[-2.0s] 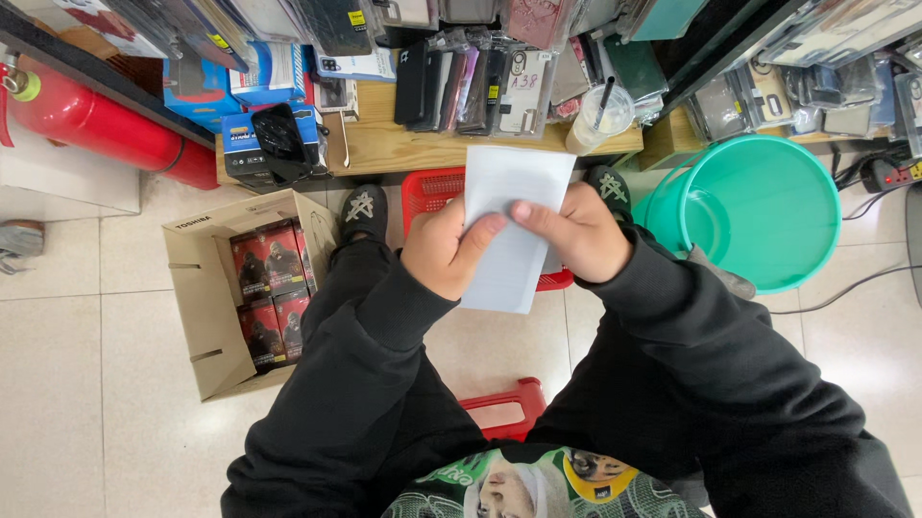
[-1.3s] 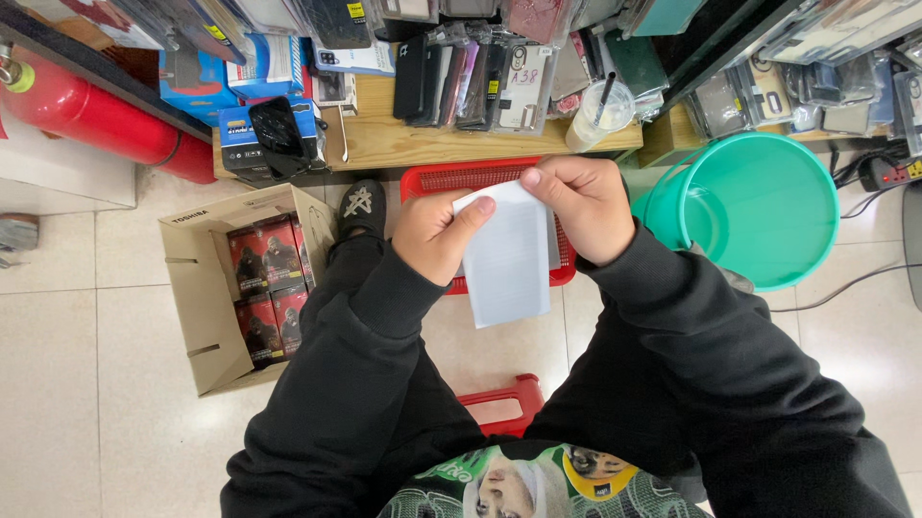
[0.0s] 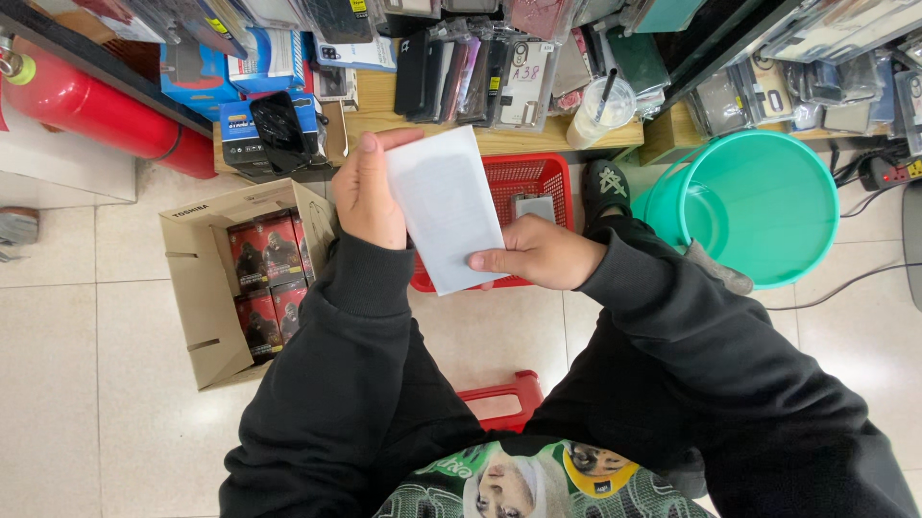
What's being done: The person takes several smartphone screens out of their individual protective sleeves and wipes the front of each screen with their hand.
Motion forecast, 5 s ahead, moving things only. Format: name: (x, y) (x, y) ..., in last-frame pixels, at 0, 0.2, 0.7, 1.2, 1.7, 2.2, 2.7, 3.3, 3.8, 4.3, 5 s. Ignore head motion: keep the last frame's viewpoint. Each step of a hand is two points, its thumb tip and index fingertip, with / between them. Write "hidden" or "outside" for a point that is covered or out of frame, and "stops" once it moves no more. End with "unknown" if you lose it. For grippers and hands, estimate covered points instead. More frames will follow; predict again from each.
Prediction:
white sleeve with a screen inside: (448, 210) (484, 150) (502, 129) (448, 123) (483, 149) (469, 199) (460, 231) stops
white protective sleeve: (534, 219) (534, 219) (534, 219) (534, 219) (534, 219) (534, 219) (534, 219) (534, 219) (534, 219) (538, 228) (559, 90)
left hand: (366, 135)/(420, 136) (454, 163)/(454, 165) (475, 183)/(472, 191) (430, 148)/(433, 174) (433, 162)/(440, 152) (418, 147)/(435, 146) (524, 282)/(497, 268) (558, 399)/(549, 347) (552, 377)/(542, 337) (545, 352)/(540, 324) (530, 259)/(520, 257)
right hand: (475, 259)/(479, 282) (486, 212)/(479, 240) (499, 190)/(489, 215) (496, 200)/(492, 208) (497, 163)/(511, 179) (471, 250)/(478, 252) (478, 250)/(480, 237) (464, 260)/(467, 246) (524, 242)/(547, 227) (541, 250)/(556, 241) (550, 122)/(549, 121)

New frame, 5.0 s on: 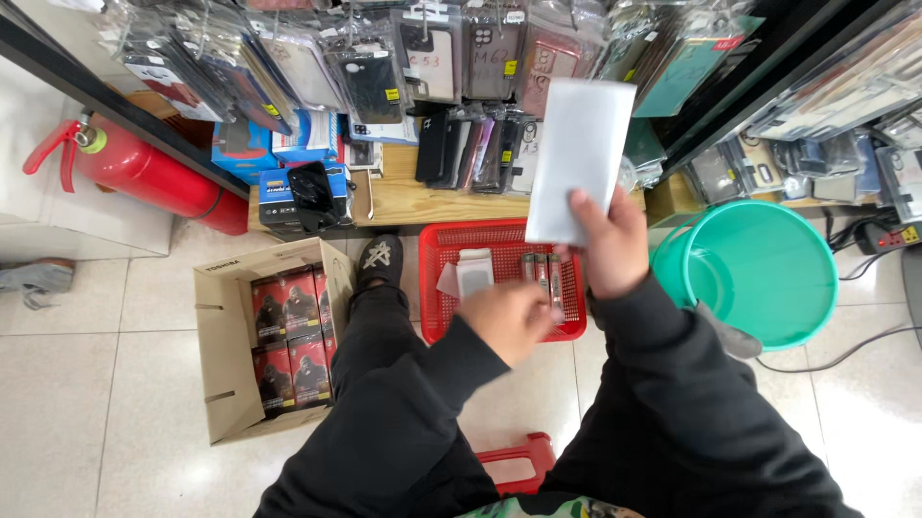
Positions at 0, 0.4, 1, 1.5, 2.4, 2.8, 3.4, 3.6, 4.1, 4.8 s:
white protective sleeve: (579, 163) (481, 270) (471, 287) (483, 283) (556, 362) (552, 374) (528, 331) (513, 328) (489, 309) (460, 292)
black glass smartphone screen: hidden hidden (473, 279) (482, 256) (581, 301) (616, 257) (540, 324) (524, 318) (502, 299) (470, 285)
left hand: (556, 312)/(545, 310) (430, 217)/(521, 212) (444, 251)/(505, 233) (478, 259)/(523, 263) (587, 349)/(601, 326) (535, 310)/(580, 320) (504, 270)/(576, 285) (471, 267)/(554, 286) (448, 244)/(510, 230) (427, 239)/(501, 244)
right hand: (572, 190)/(571, 188) (498, 303)/(489, 300) (488, 331)/(486, 341) (503, 336)/(496, 332) (648, 247)/(552, 200) (707, 174)/(630, 170) (578, 239)/(528, 229) (570, 284)/(532, 219) (525, 337)/(485, 276) (514, 363)/(486, 289)

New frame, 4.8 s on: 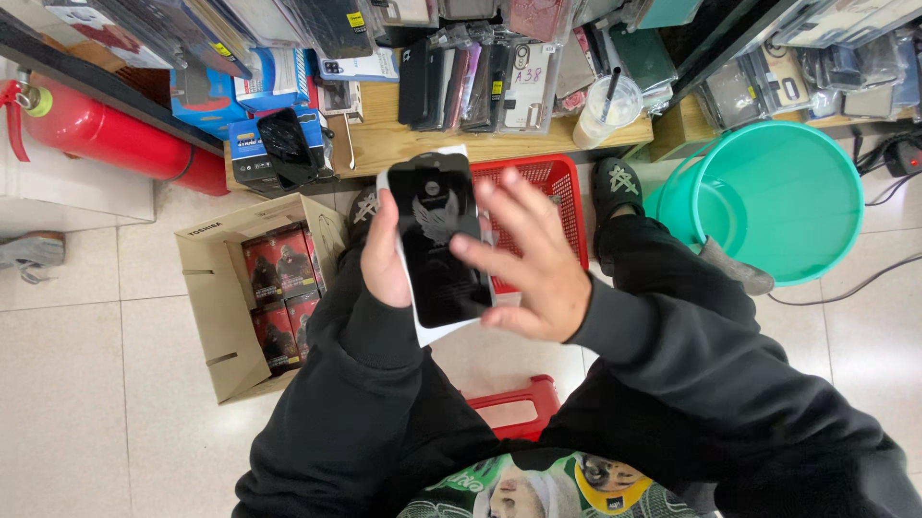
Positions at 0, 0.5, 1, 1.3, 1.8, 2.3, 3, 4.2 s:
white protective sleeve: (434, 248) (464, 271) (468, 272) (456, 260) (426, 241) (483, 281) (435, 242) (473, 275)
black glass smartphone screen: (441, 240) (475, 268) (481, 267) (464, 257) (430, 239) (490, 279) (441, 235) (482, 274)
left hand: (389, 191)/(472, 192) (433, 211)/(504, 218) (440, 212)/(496, 209) (419, 203)/(479, 189) (368, 188)/(463, 196) (459, 227)/(515, 237) (376, 195)/(464, 187) (447, 227)/(501, 197)
right hand: (489, 326)/(455, 245) (523, 250)/(492, 170) (504, 264)/(476, 180) (477, 335)/(432, 266) (473, 400)/(414, 338) (511, 300)/(461, 225) (465, 382)/(408, 325) (519, 270)/(485, 186)

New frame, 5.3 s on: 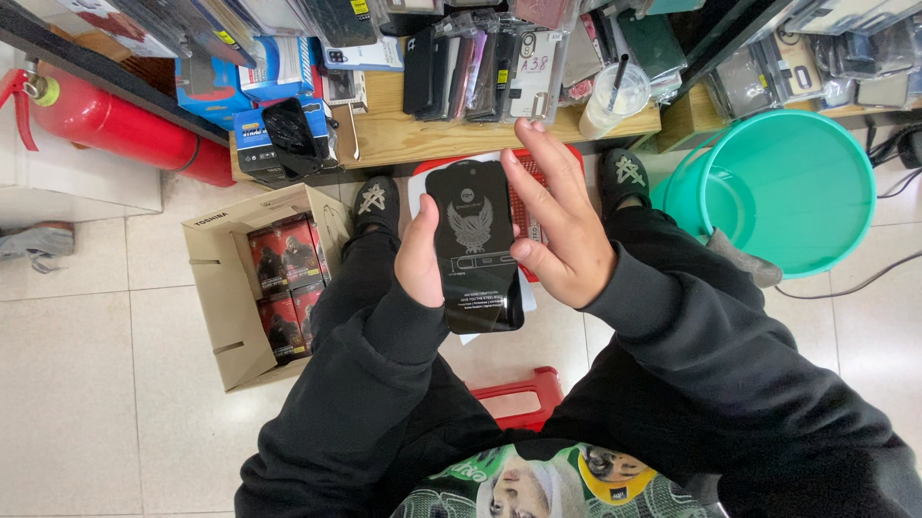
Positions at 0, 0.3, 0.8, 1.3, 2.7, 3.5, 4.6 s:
white protective sleeve: (468, 249) (442, 235) (389, 211) (400, 212) (423, 224) (401, 226) (482, 239)
black glass smartphone screen: (475, 248) (446, 234) (386, 208) (404, 208) (436, 223) (404, 220) (507, 247)
left hand: (429, 196)/(475, 177) (392, 186)/(473, 171) (316, 174)/(389, 140) (334, 178)/(345, 118) (387, 189)/(403, 132) (332, 177)/(384, 134) (519, 266)/(490, 167)
right hand: (522, 251)/(505, 157) (511, 279)/(480, 190) (503, 321)/(451, 253) (493, 359)/(440, 299) (499, 367)/(445, 316) (514, 347)/(470, 278) (538, 282)/(500, 202)

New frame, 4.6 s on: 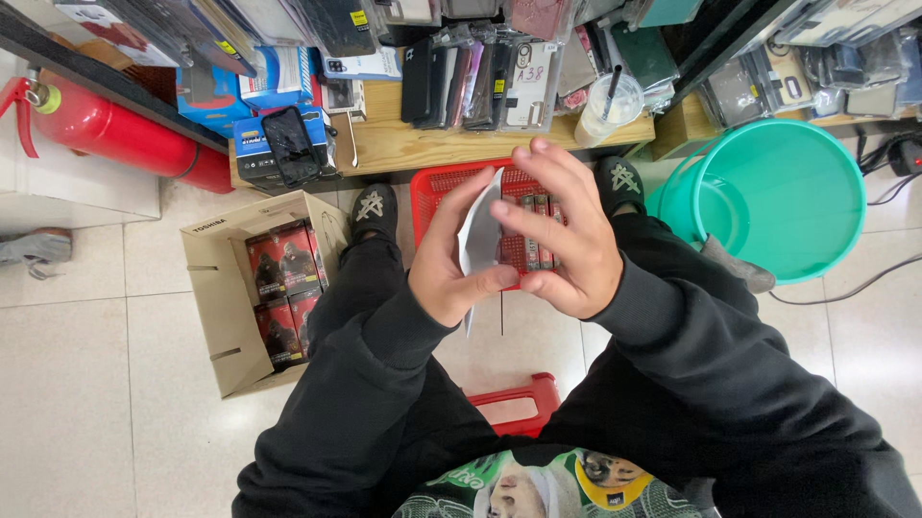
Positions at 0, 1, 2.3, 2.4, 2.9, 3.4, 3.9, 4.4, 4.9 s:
white protective sleeve: (477, 245) (453, 227) (462, 229) (459, 228) (444, 216) (453, 222) (456, 227) (465, 232) (467, 224)
black glass smartphone screen: (501, 252) (562, 215) (559, 214) (559, 214) (562, 212) (564, 217) (564, 219) (566, 217) (555, 215)
left hand: (514, 270)/(485, 174) (452, 205)/(455, 173) (455, 204)/(473, 201) (450, 204)/(470, 201) (438, 194)/(449, 184) (447, 198)/(460, 193) (454, 204)/(468, 199) (464, 208)/(463, 209) (467, 212)/(454, 197)
right hand: (532, 286)/(494, 208) (630, 159)/(529, 134) (618, 150)/(524, 139) (616, 150)/(525, 137) (618, 147)/(526, 133) (626, 159)/(530, 134) (626, 162)/(531, 136) (627, 165)/(543, 128) (607, 163)/(562, 122)

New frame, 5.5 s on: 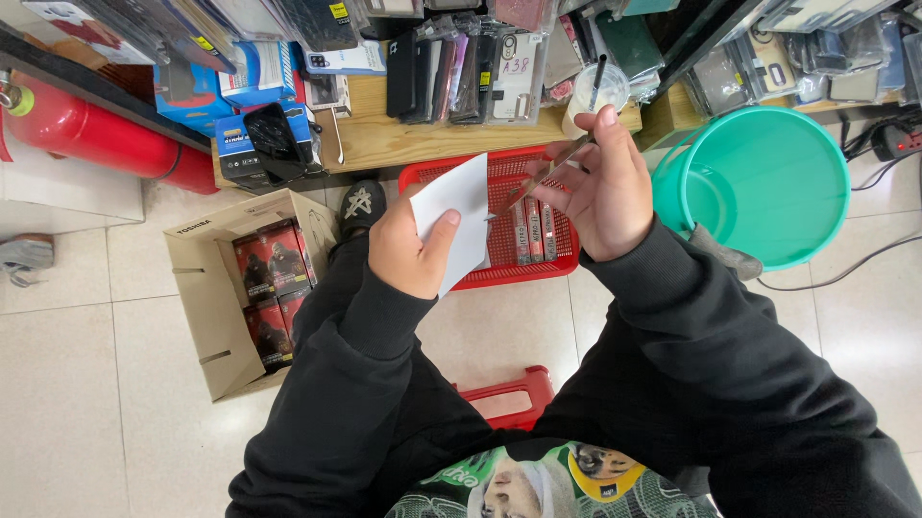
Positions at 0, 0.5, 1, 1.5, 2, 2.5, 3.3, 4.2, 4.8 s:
white protective sleeve: (451, 224) (446, 226) (460, 211) (464, 211) (487, 224) (490, 258) (487, 260) (481, 237) (490, 266)
black glass smartphone screen: (543, 176) (554, 170) (578, 156) (571, 163) (540, 180) (493, 245) hidden hidden hidden
left hand: (451, 208)/(439, 193) (443, 201)/(437, 198) (457, 214)/(439, 228) (454, 210)/(447, 219) (484, 228)/(486, 224) (497, 224)/(482, 239) (490, 218)/(481, 230) (463, 201)/(457, 200) (472, 207)/(481, 215)
right hand: (610, 116)/(579, 123) (614, 115)/(591, 121) (661, 118)/(629, 95) (635, 130)/(624, 106) (557, 155)/(587, 118) (513, 212)/(505, 183) (508, 221)/(493, 192) (465, 237)/(467, 247) (487, 201)/(497, 226)

